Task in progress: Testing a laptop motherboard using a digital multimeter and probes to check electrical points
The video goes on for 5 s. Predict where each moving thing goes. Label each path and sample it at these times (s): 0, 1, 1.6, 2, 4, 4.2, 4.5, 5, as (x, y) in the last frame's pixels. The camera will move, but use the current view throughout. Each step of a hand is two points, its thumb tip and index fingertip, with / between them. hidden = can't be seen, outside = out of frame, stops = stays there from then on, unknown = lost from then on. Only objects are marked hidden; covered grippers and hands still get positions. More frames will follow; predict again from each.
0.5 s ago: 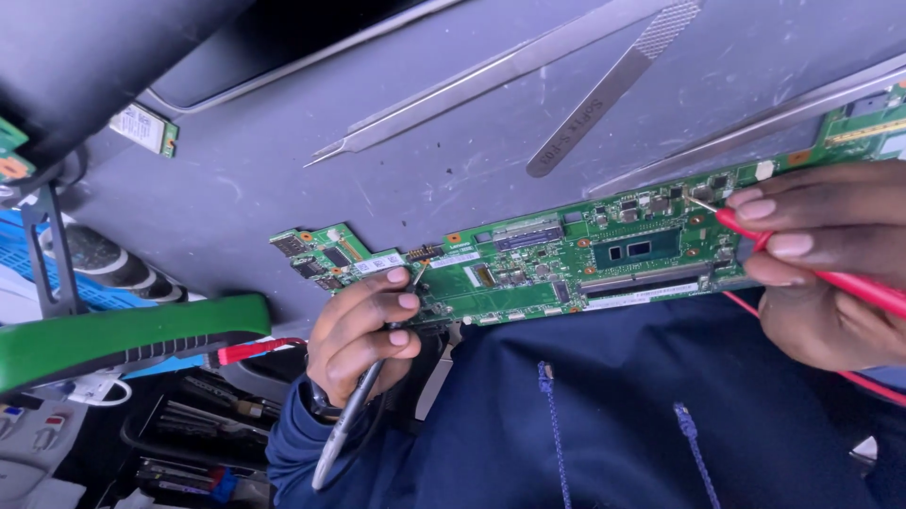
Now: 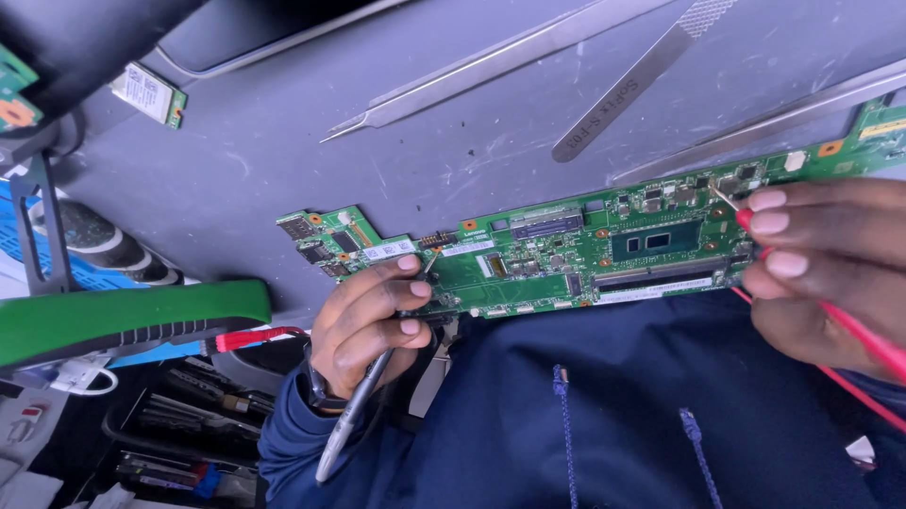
red multimeter probe: (807, 280) (831, 227) (854, 175) (852, 129) (827, 124) (799, 151) (821, 133) (853, 101)
left hand: (424, 333)/(408, 327) (422, 332)/(417, 325) (410, 335)/(406, 327) (394, 344)/(403, 332) (408, 341)/(409, 326) stops
right hand: (756, 273)/(777, 258) (827, 253)/(837, 233) (873, 202)/(871, 200) (872, 153)/(868, 146) (848, 152)/(828, 135) (824, 210)/(822, 176) (849, 173)/(823, 152) (876, 132)/(861, 152)

